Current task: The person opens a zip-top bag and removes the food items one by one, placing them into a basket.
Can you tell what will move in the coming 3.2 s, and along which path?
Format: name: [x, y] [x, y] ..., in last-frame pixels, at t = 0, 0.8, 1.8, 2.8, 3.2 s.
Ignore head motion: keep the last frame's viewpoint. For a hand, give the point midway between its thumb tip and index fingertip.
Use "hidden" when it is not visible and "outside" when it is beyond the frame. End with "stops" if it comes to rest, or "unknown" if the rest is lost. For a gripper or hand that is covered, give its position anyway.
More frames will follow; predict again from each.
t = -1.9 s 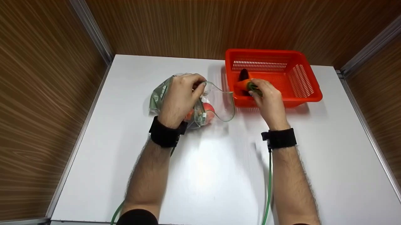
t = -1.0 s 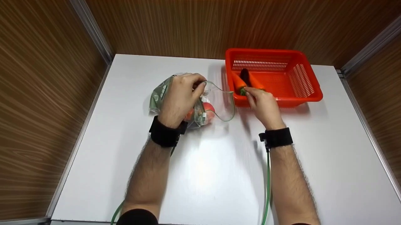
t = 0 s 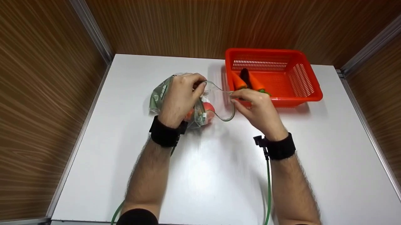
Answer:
red apple: [207, 111] [207, 111] hidden [210, 108] [214, 103]

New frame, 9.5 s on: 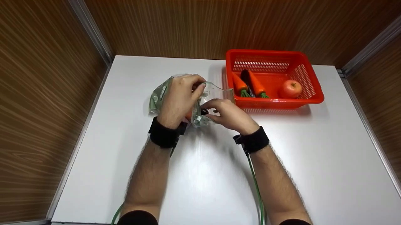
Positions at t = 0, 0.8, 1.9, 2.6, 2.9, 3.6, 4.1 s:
orange carrot with green top: [189, 116] [189, 116] hidden [203, 104] [207, 103] [221, 99] [233, 96]
right hand: [206, 112] [207, 125] [208, 121] [215, 105] [221, 102] [239, 98] [253, 94]

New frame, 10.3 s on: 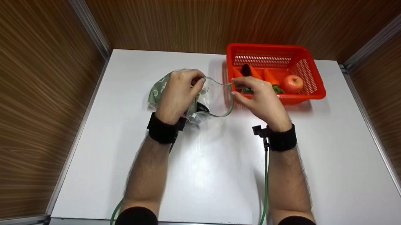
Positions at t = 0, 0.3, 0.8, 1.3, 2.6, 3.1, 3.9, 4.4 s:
dark purple eggplant: [201, 107] [201, 107] [201, 107] [201, 107] [205, 105] [207, 98] [221, 88] [234, 82]

